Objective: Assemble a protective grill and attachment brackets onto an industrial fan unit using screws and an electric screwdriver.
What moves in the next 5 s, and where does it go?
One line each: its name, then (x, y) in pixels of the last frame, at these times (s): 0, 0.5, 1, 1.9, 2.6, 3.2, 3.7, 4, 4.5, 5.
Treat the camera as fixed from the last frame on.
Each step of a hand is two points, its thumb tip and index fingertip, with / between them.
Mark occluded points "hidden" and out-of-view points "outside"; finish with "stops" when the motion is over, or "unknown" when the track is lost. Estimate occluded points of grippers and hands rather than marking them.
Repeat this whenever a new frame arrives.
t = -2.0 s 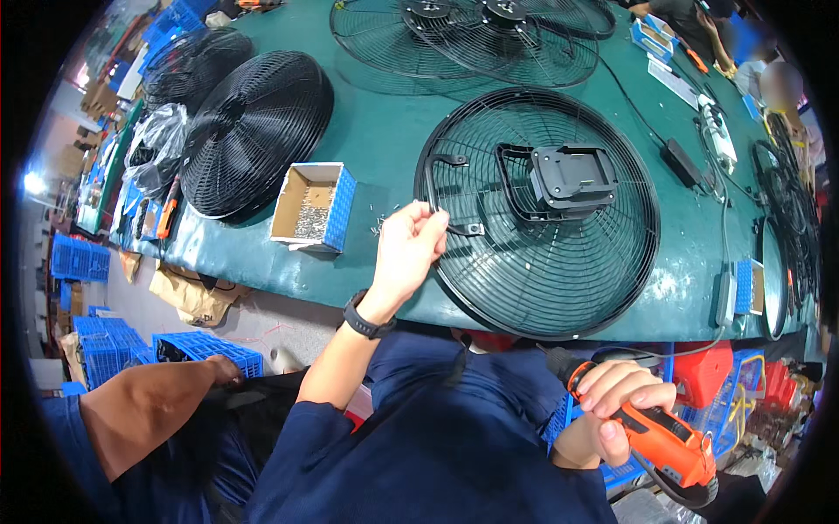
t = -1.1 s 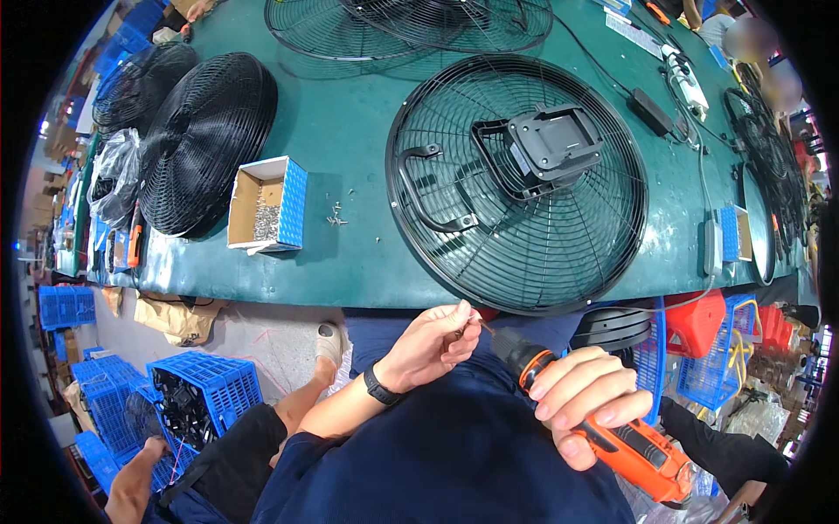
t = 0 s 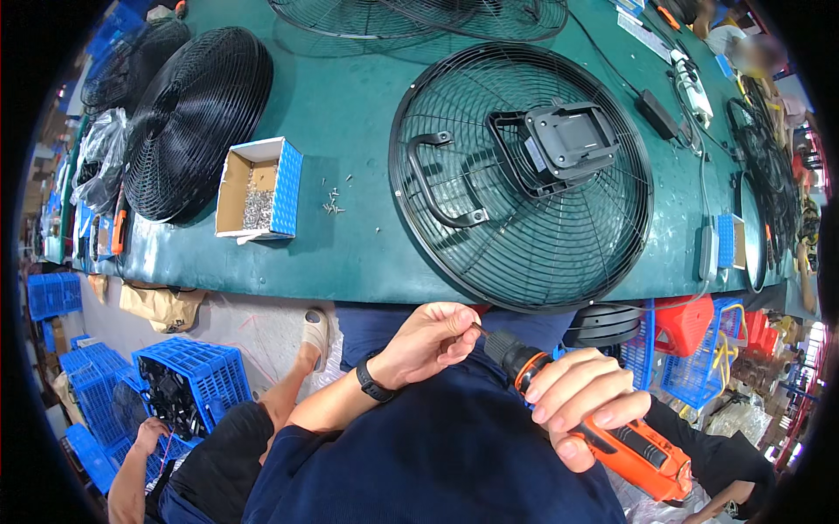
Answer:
black fan grill with motor and handle: (522, 177) (522, 177) (522, 177) (522, 177) (522, 177) (522, 177) (519, 191) (518, 179) (534, 193) (534, 193)
orange electric screwdriver: (593, 417) (565, 431) (555, 427) (542, 408) (539, 389) (631, 372) (662, 418) (661, 410) (670, 429) (653, 447)
small silver screw: (476, 325) (486, 323) (484, 322) (488, 306) hidden hidden hidden hidden hidden hidden
left hand: (464, 311)/(476, 322) (474, 314)/(487, 320) (475, 312)/(482, 325) (483, 306)/(493, 319) (470, 323)/(482, 326) (434, 227)/(413, 189) (405, 187)/(395, 137) (402, 140)/(389, 108) (406, 185)/(420, 185) (514, 326)/(527, 339)
right hand: (554, 446)/(603, 419) (523, 444)/(571, 429) (518, 452)/(562, 433) (501, 427)/(535, 413) (487, 390)/(514, 368) (610, 372)/(640, 339) (634, 405)/(667, 389) (636, 405)/(668, 386) (661, 431)/(691, 405) (635, 480)/(681, 452)

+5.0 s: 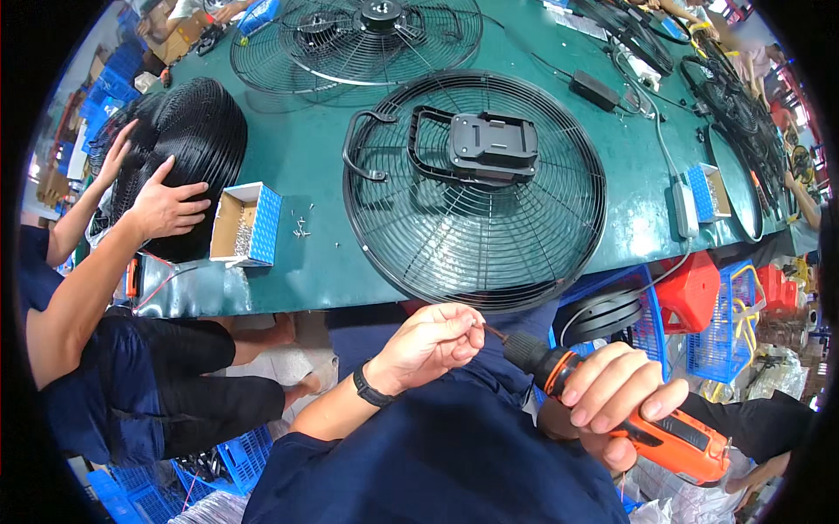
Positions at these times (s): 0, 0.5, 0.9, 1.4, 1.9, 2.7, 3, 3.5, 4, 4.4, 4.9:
black fan grill with motor and handle: (475, 191) (475, 191) (475, 191) (475, 191) (474, 194) (451, 204) stops
orange electric screwdriver: (619, 406) (612, 405) (606, 409) (661, 293) (617, 235) (617, 314) (608, 391) (581, 427) (557, 438) (534, 431) (528, 425)
small silver screw: (485, 326) (483, 336) (482, 344) hidden hidden hidden hidden hidden hidden hidden hidden
small silver screw: hidden hidden hidden hidden hidden hidden hidden (478, 350) (476, 344) (480, 335) (470, 325)
left hand: (465, 312)/(480, 323) (470, 323)/(484, 336) (474, 332)/(486, 346) (409, 317)/(415, 302) (381, 298)/(370, 263) (377, 317)/(382, 310) (453, 348)/(463, 352) (468, 344)/(482, 353) (470, 340)/(484, 343) (473, 333)/(489, 338) (458, 331)/(458, 315)
right hand: (606, 449)/(656, 406) (600, 443)/(635, 399) (576, 445)/(621, 402) (644, 283)/(652, 259) (608, 230)/(603, 203) (588, 318)/(602, 281) (592, 404)/(621, 367) (554, 449)/(596, 421) (521, 454)/(564, 436) (497, 450)/(531, 441) (491, 446)/(523, 437)

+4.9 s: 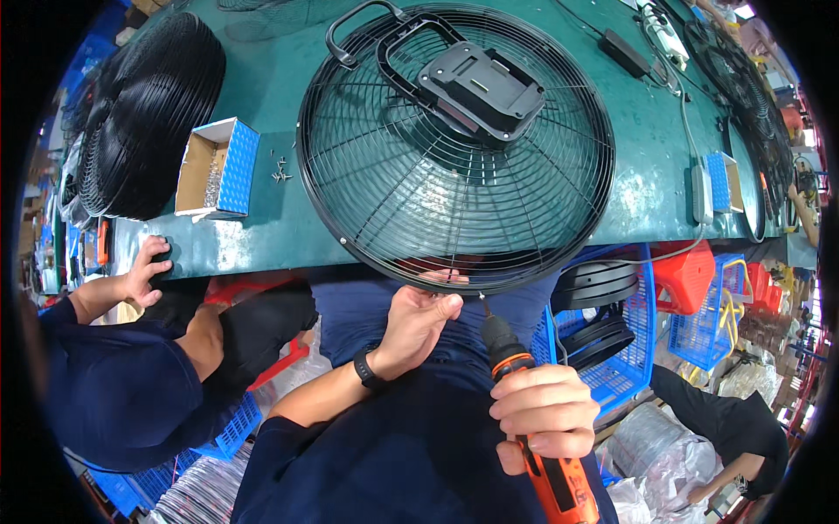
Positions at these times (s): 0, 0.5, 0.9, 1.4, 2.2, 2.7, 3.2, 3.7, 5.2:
black fan grill with motor and handle: (455, 149) (454, 150) (454, 150) (453, 151) (449, 156) (449, 143) (453, 140) (443, 76) (641, 177)
orange electric screwdriver: (540, 419) (538, 422) (528, 424) (504, 418) (540, 381) (530, 277) (664, 183) (689, 155) (689, 155)
left hand: (457, 296)/(458, 276) (464, 294)/(462, 273) (465, 296)/(465, 273) (469, 300)/(464, 281) (476, 311)/(473, 290) (469, 302)/(474, 279) (441, 293)/(444, 280) (304, 160)/(359, 167) (452, 127)/(437, 89)
right hand: (497, 440)/(537, 437) (497, 441)/(533, 437) (489, 441)/(521, 440) (461, 436)/(490, 439) (504, 405)/(531, 389) (565, 330)/(596, 265) (665, 158)/(657, 156) (611, 136)/(615, 129) (686, 212)/(664, 155)

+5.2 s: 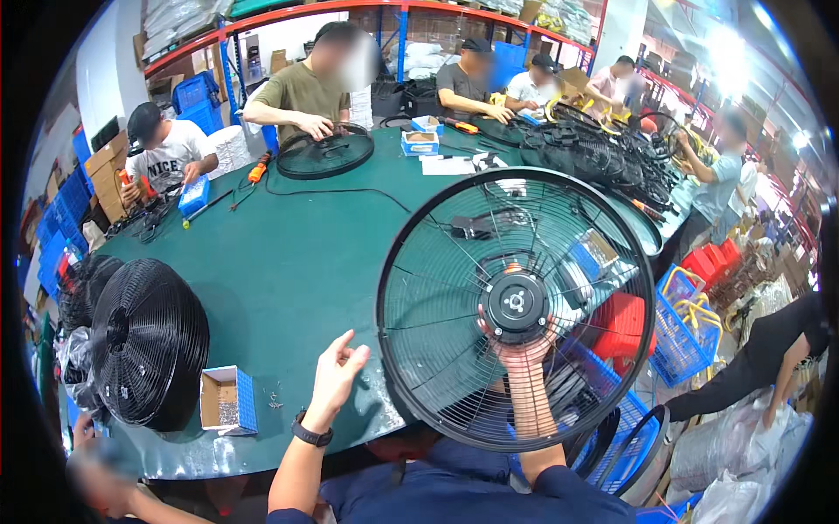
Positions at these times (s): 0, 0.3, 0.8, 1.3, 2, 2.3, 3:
black fan grill with motor and handle: (515, 309) (499, 311) (509, 300) (593, 215) (564, 156) (569, 156) (570, 170)
left hand: (371, 349)/(357, 327) (377, 375)/(377, 359) (351, 376)/(338, 342) (353, 410)/(345, 395) (349, 418)/(342, 411) stops
right hand: (551, 309)/(515, 287) (547, 320)/(504, 294) (551, 317)/(513, 288) (609, 245)/(608, 231) (582, 165)/(580, 181) (567, 169)/(577, 167) (534, 213)/(538, 205)

